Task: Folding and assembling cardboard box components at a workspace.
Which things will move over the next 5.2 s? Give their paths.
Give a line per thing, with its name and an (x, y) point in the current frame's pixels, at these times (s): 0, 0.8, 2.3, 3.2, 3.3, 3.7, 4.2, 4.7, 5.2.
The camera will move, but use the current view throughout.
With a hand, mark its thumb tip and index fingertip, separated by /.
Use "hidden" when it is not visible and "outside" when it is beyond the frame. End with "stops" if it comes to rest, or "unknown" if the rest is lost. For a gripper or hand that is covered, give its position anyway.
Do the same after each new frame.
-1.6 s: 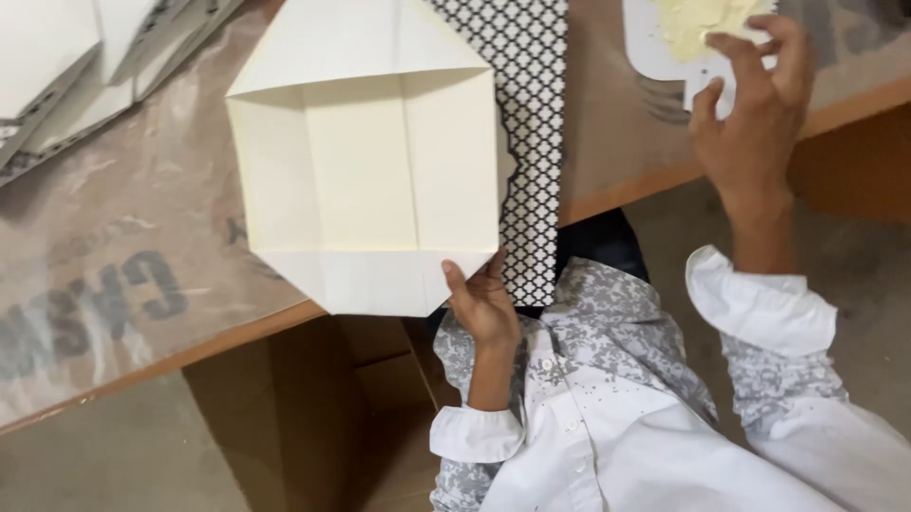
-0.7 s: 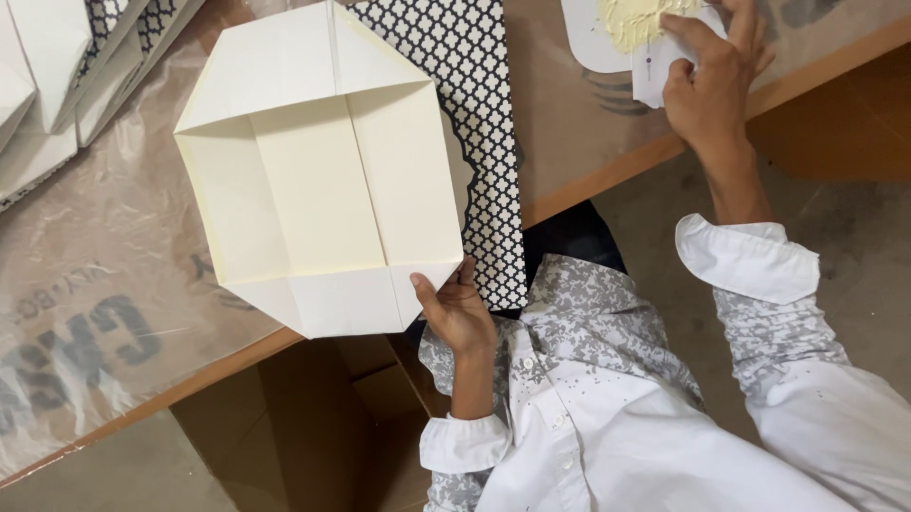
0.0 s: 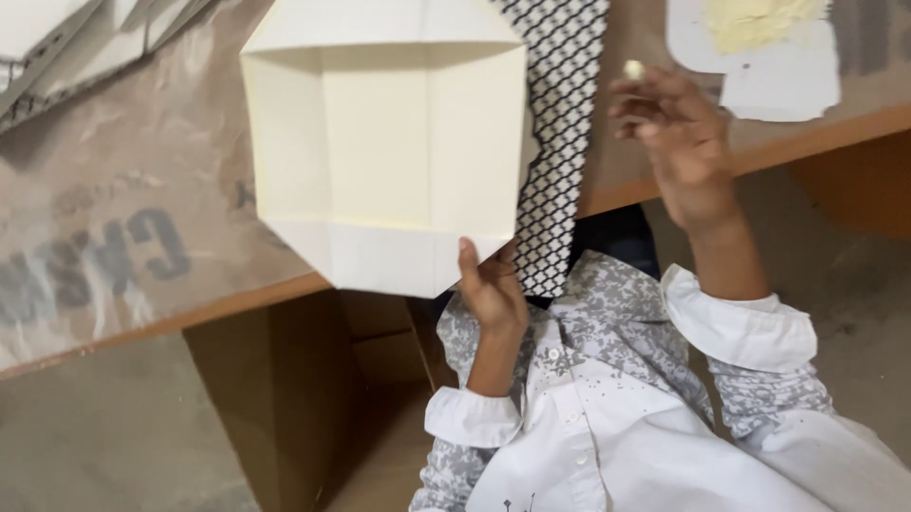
patterned paper bag with open white base: (410, 131) (408, 134) (432, 132) (431, 135) (434, 137) (429, 137) (437, 122) (427, 102) (431, 97)
left hand: (461, 243)/(471, 219) (465, 243)/(465, 217) (465, 234)/(480, 208) (463, 230)/(471, 203) (464, 232)/(468, 204) (471, 241)/(469, 208) (472, 209)/(465, 186) stops
right hand: (642, 132)/(643, 75) (564, 102)/(534, 69) (556, 227)/(513, 217) (593, 204)/(609, 112) (583, 213)/(606, 126) (583, 224)/(625, 141) (595, 197)/(609, 142) (589, 95)/(560, 51) (586, 41)/(544, 12)

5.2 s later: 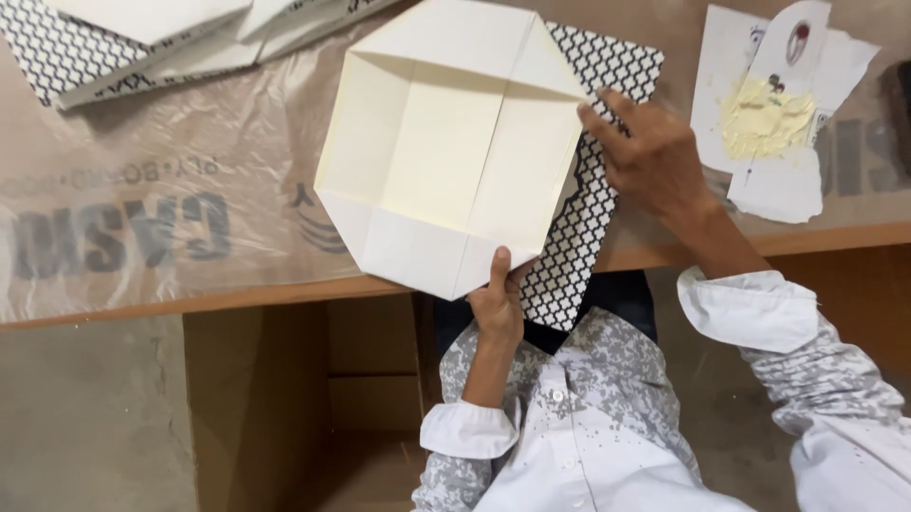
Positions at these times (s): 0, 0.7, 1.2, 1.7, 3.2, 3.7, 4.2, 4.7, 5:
patterned paper bag with open white base: (481, 156) (477, 161) (478, 167) (476, 164) (480, 164) (477, 173) (476, 179) (467, 149) (482, 159)
left hand: (503, 251)/(494, 231) (501, 246)/(499, 228) (496, 250)/(490, 229) (497, 250)/(493, 229) (498, 250)/(487, 226) (496, 254)/(491, 231) (494, 256)/(486, 237) (498, 249)/(500, 228) (548, 256)/(582, 233)
right hand: (614, 134)/(587, 107) (616, 142)/(589, 107) (614, 148)/(586, 116) (609, 144)/(581, 103) (601, 180)/(568, 152) (594, 155)/(581, 119) (572, 281)/(570, 249) (649, 249)/(721, 212) (656, 255)/(763, 243)

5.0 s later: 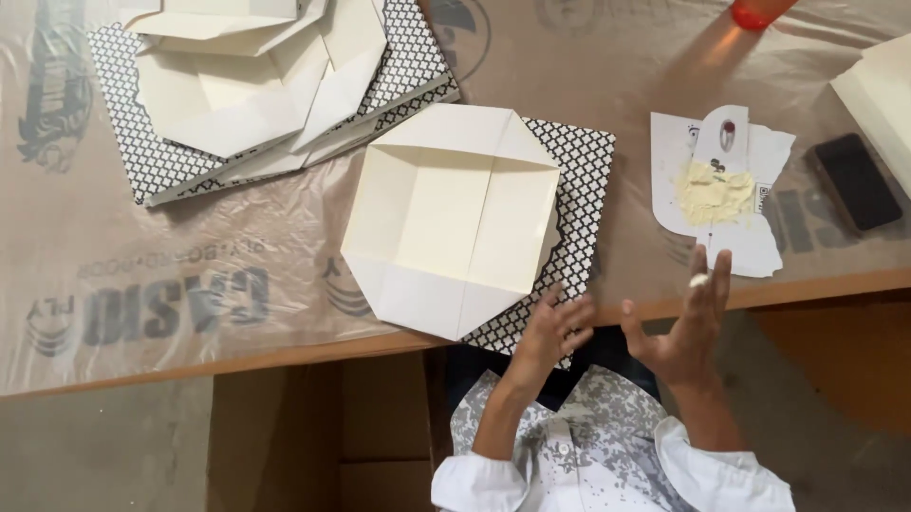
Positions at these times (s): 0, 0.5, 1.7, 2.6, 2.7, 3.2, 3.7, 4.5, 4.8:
left hand: (536, 305)/(569, 287) (476, 282)/(464, 253) (465, 294)/(475, 250) (509, 290)/(495, 290) (510, 293)/(496, 291) (509, 296)/(494, 293) (506, 287)/(479, 255) (535, 329)/(487, 275) (522, 316)/(486, 269)
right hand: (629, 299)/(700, 276) (573, 332)/(620, 282) (666, 273)/(733, 191) (709, 227)/(728, 197) (707, 229)/(727, 198) (710, 228)/(719, 212) (807, 237)/(760, 206) (592, 282)/(633, 232) (549, 299)/(612, 241)

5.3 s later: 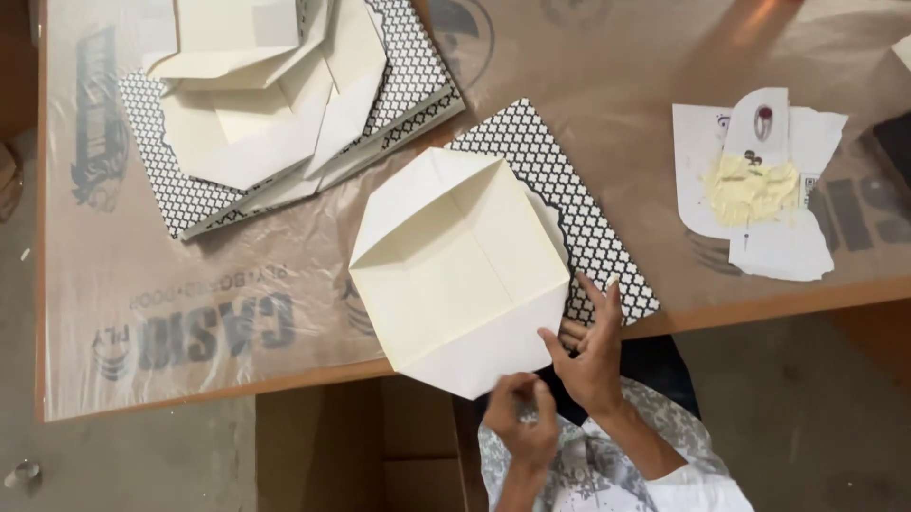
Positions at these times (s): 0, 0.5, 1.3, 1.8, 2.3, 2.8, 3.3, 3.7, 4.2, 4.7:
patterned paper bag with open white base: (487, 256) (487, 252) (487, 252) (486, 259) (474, 260) (467, 279) (469, 284) (466, 297) (464, 298) (470, 307)
left hand: (540, 385)/(535, 383) (534, 346)/(578, 333) (513, 347)/(559, 325) (523, 358)/(564, 348) (530, 354)/(565, 339) (524, 352)/(559, 335) (524, 353)/(555, 398) (508, 356)/(547, 386) (510, 355)/(545, 391) (528, 351)/(563, 370)
right hand: (545, 333)/(615, 279) (712, 283)/(733, 182) (653, 252)/(764, 199) (544, 327)/(615, 260) (558, 311)/(603, 244) (552, 306)/(557, 267) (560, 312)/(560, 282) (557, 361)/(541, 343) (568, 299)/(552, 270) (593, 350)/(599, 311)

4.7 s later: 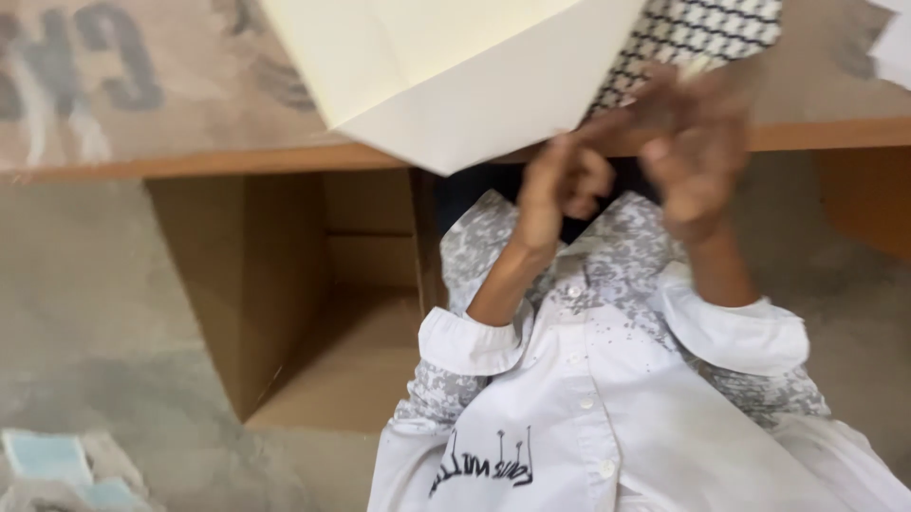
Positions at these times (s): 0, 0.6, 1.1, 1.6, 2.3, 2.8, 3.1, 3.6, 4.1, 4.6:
patterned paper bag with open white base: (477, 50) (510, 23) (668, 12) (494, 57) (480, 63) (474, 61) (465, 45) (467, 41) (467, 39) (465, 31)
left hand: (557, 135)/(596, 168) (521, 143)/(499, 143) (733, 99)/(721, 120) (686, 99)/(692, 86) (649, 101)/(663, 97) (641, 96)/(660, 97) (634, 85)/(652, 87) (627, 85)/(647, 84) (633, 79)/(650, 82) (635, 82)/(653, 84)
right hand: (653, 148)/(697, 89) (795, 139)/(782, 73) (796, 198)/outside (781, 134)/(850, 73) (727, 127)/(735, 108) (683, 162)/(683, 164) (664, 188)/(635, 207) (708, 141)/(688, 120) (696, 159)/(665, 154) (764, 83)/(711, 88)

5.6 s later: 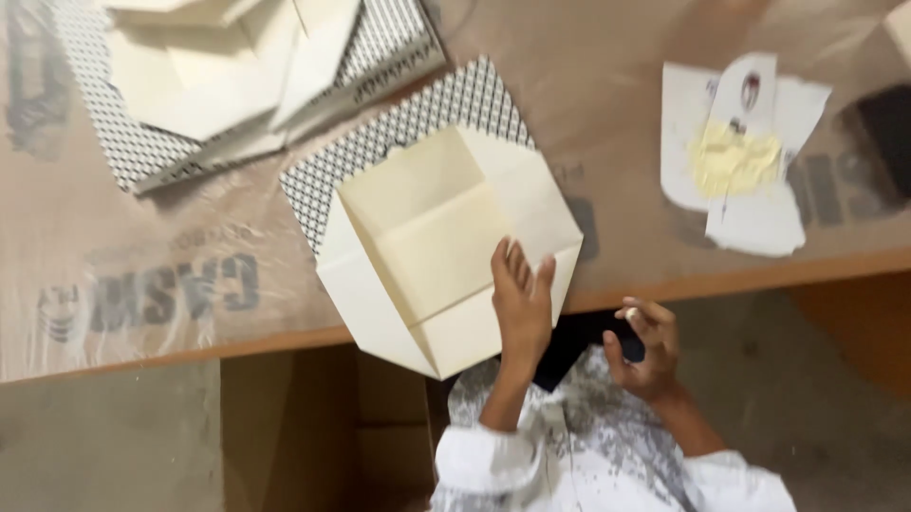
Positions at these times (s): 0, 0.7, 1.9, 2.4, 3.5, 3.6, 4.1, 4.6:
patterned paper bag with open white base: (434, 220) (457, 244) outside outside hidden hidden hidden hidden
patterned paper bag with open white base: (313, 60) (313, 60) (313, 60) (313, 60) (362, 122) (370, 148) (467, 265) (467, 273)
left hand: (545, 261)/(516, 241) (344, 331)/(317, 330) (471, 231)/(469, 224) (483, 253)/(480, 262) (426, 171)/(390, 165) (444, 195)/(409, 195) (535, 278)/(516, 260) (554, 332)/(546, 327)
right hand: (610, 331)/(632, 311) (559, 246)/(617, 189) (570, 216)/(617, 163) (566, 230)/(594, 175) (574, 231)/(612, 169) (575, 229)/(615, 168) (613, 219)/(666, 172) (724, 211)/(758, 184)

